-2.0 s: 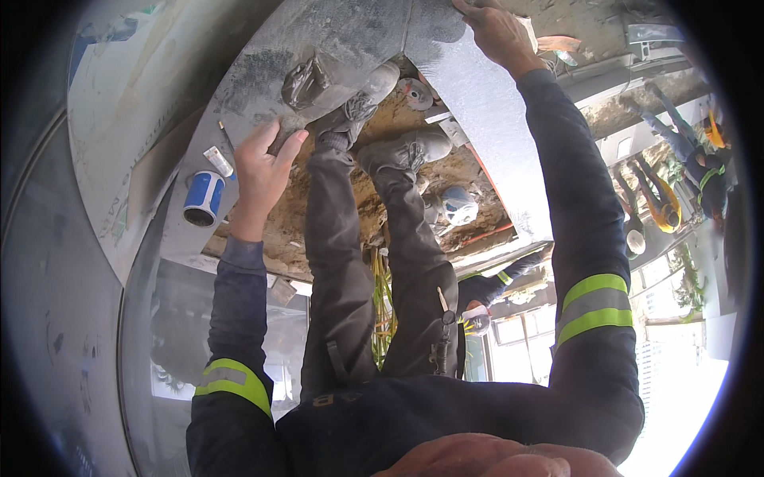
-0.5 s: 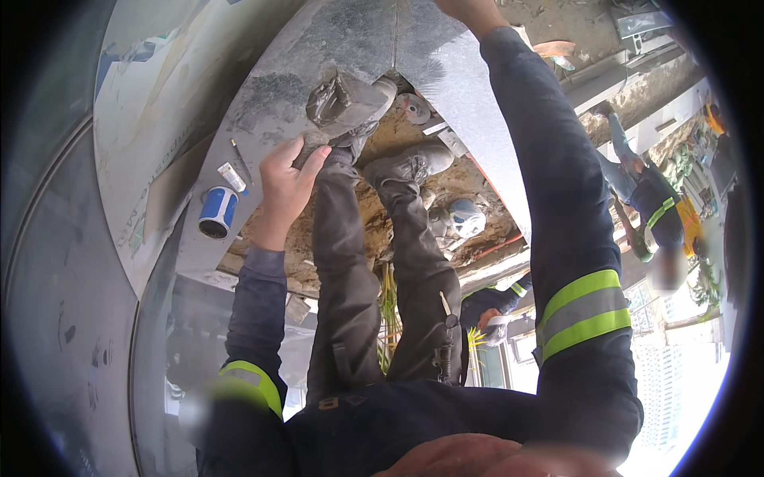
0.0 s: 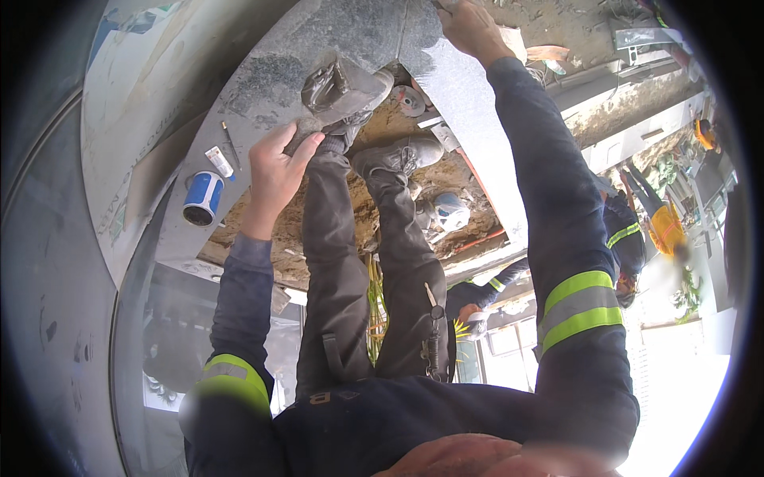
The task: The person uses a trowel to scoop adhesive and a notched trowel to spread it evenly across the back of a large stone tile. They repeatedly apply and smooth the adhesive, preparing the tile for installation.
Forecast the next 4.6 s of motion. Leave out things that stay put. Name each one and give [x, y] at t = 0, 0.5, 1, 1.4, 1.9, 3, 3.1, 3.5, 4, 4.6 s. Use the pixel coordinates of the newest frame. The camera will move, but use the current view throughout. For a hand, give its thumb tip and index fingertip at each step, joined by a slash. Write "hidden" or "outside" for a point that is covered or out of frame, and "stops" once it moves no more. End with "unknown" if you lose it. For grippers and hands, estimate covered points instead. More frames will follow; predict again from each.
wide putty knife loaded with adhesive: [327, 105] [330, 105] [326, 112] [327, 109] [337, 110] [337, 108] [335, 110] [320, 106] [309, 100] [316, 94]
narrow putty knife: [439, 6] [431, 27] [442, 33] [435, 30] [452, 41] [437, 53] [447, 51] [402, 72] [395, 27] [445, 56]
left hand: [319, 136]/[308, 133] [320, 137]/[307, 134] [319, 144]/[307, 141] [322, 142]/[309, 138] [328, 140]/[318, 135] [327, 137]/[314, 135] [324, 137]/[311, 135] [313, 139]/[304, 135] [301, 133]/[282, 138] [306, 130]/[290, 134]
right hand: [447, 8]/[441, 1] [442, 46]/[440, 32] [451, 50]/[442, 33] [443, 42]/[433, 25] [462, 62]/[456, 44] [449, 65]/[443, 49] [462, 62]/[453, 48] [405, 89]/[396, 95] [400, 37]/[386, 51] [452, 70]/[452, 58]

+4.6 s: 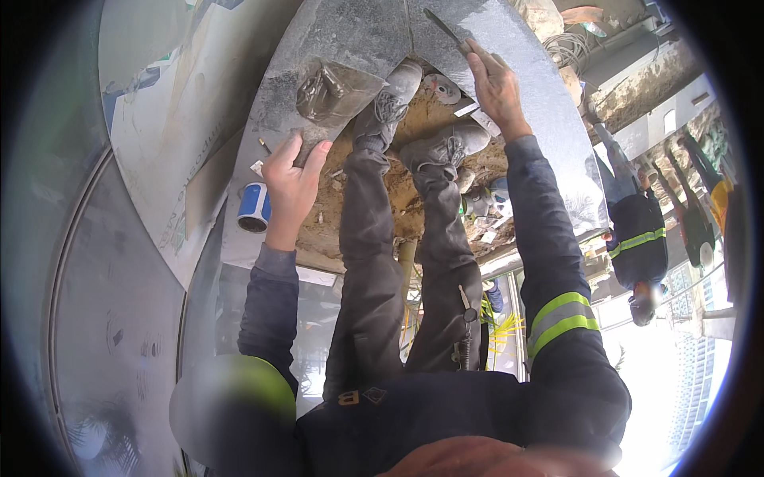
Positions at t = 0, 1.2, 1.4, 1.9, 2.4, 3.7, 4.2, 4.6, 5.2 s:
wide putty knife loaded with adhesive: [327, 110] [343, 125] [344, 125] [341, 123] [350, 125] [346, 126] [333, 120] [333, 115] [343, 113]
narrow putty knife: [455, 39] [438, 28] [436, 30] [457, 30] [418, 55] [405, 44] [411, 75] [365, 69] [418, 94]
left hand: [325, 146]/[311, 152] [344, 158]/[334, 156] [345, 156]/[331, 165] [343, 156]/[329, 165] [351, 156]/[335, 166] [343, 158]/[333, 155] [333, 155]/[320, 157] [329, 148]/[320, 149] [340, 150]/[328, 147]
right hand: [465, 54]/[464, 40] [461, 48]/[444, 31] [461, 54]/[442, 37] [473, 57]/[464, 36] [428, 86]/[426, 63] [414, 57]/[407, 54] [416, 88]/[404, 89] [376, 81]/[379, 74] [428, 116]/[423, 103]

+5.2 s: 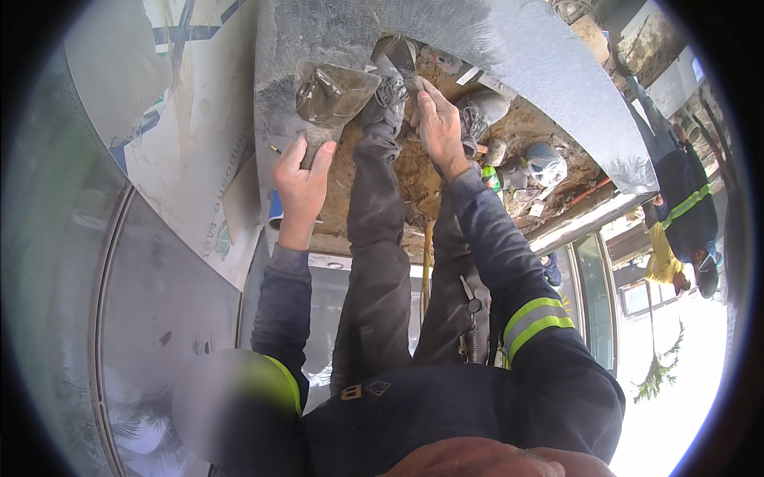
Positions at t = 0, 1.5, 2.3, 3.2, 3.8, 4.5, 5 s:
wide putty knife loaded with adhesive: [327, 110] [589, 294] [358, 199] [333, 161] [316, 163] [305, 159] [305, 159]
narrow putty knife: [409, 72] [643, 290] [426, 130] [361, 31] [372, 53] [376, 52] [385, 53]
left hand: [332, 146]/[320, 145] [563, 344]/[538, 305] [379, 241]/[357, 194] [350, 198]/[333, 173] [332, 200]/[323, 177] [322, 196]/[314, 174] [324, 196]/[318, 171]
right hand: [422, 93]/[419, 79] [629, 309]/[623, 291] [432, 144]/[428, 136] [360, 51]/[360, 37] [373, 65]/[369, 60] [379, 57]/[369, 50] [389, 64]/[380, 56]

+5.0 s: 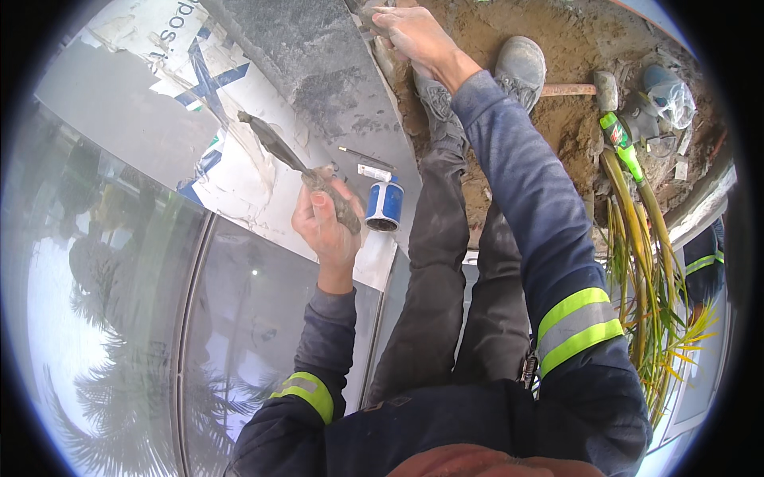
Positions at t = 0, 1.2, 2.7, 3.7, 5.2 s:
wide putty knife loaded with adhesive: [291, 161] [321, 163] hidden outside hidden
narrow putty knife: [368, 12] [696, 250] hidden hidden hidden
left hand: [312, 196]/[330, 167] [341, 254]/[334, 219] unknown
right hand: [379, 20]/[369, 19] [681, 271]/[689, 232] unknown

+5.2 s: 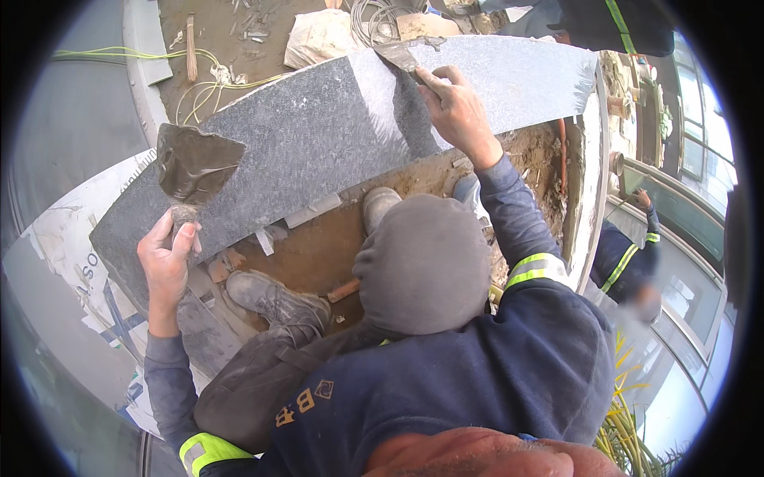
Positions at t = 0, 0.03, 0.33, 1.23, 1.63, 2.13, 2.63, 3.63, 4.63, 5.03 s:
wide putty knife loaded with adhesive: [193, 181] [194, 183] [197, 177] [191, 175] [201, 170] [199, 169] [195, 167] [117, 232] [111, 219] [126, 213]
narrow putty knife: [406, 63] [407, 64] [408, 60] [481, 66] [418, 60] [413, 56] [418, 55] [398, 27] [489, 31] [490, 45]
left hand: [187, 222]/[192, 215] [188, 224]/[192, 217] [192, 217]/[196, 211] [186, 219]/[191, 214] [194, 214]/[198, 207] [193, 211]/[198, 206] [188, 208]/[195, 205] [125, 268]/[133, 266] [121, 253]/[132, 254] [132, 250]/[142, 245]
right hand: [426, 86]/[421, 71] [424, 90]/[419, 75] [426, 86]/[421, 69] [506, 72]/[490, 73] [445, 53]/[439, 63] [426, 90]/[425, 67] [424, 96]/[424, 67] [411, 18]/[398, 22] [509, 43]/[498, 24] [509, 50]/[511, 52]

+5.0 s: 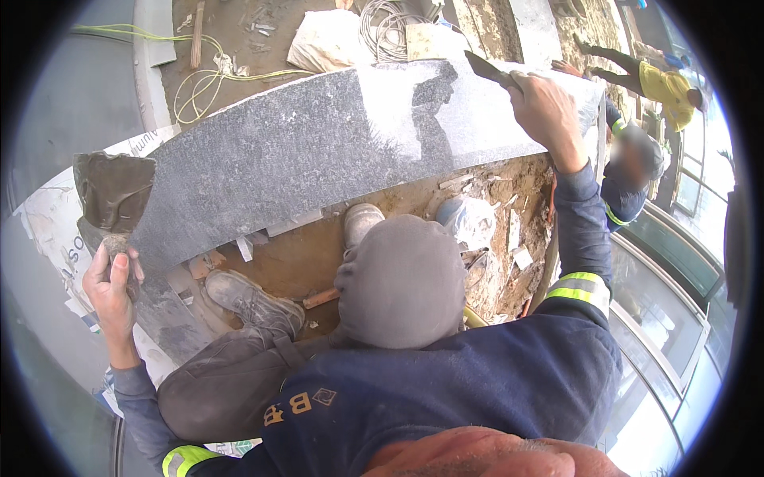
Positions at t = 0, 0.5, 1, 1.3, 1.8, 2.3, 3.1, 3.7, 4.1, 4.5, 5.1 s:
wide putty knife loaded with adhesive: [115, 212] [133, 220] [139, 217] [226, 140] [275, 115] [249, 128] [138, 162] [131, 162] [133, 163] [134, 166] [148, 157]
narrow putty knife: [498, 76] [456, 68] [388, 98] [417, 111] [351, 109] [364, 122] [381, 80] [346, 83] [321, 97] [309, 112] [304, 115]
left hand: [117, 251]/[128, 244] [131, 268]/[140, 255] [140, 264]/[145, 248] [207, 192]/[210, 168] [250, 160]/[241, 157] [220, 181]/[211, 150] [129, 223]/[132, 203] [127, 220]/[132, 206] [128, 216]/[136, 206] [132, 217]/[139, 210] [140, 212]/[147, 200]
right hand: [516, 85]/[518, 86] [479, 82]/[482, 88] [423, 120]/[414, 96] [444, 148]/[441, 110] [424, 135]/[381, 111] [417, 144]/[386, 122] [402, 110]/[397, 89] [368, 117]/[360, 94] [345, 133]/[336, 106] [331, 144]/[320, 117] [330, 146]/[316, 124]

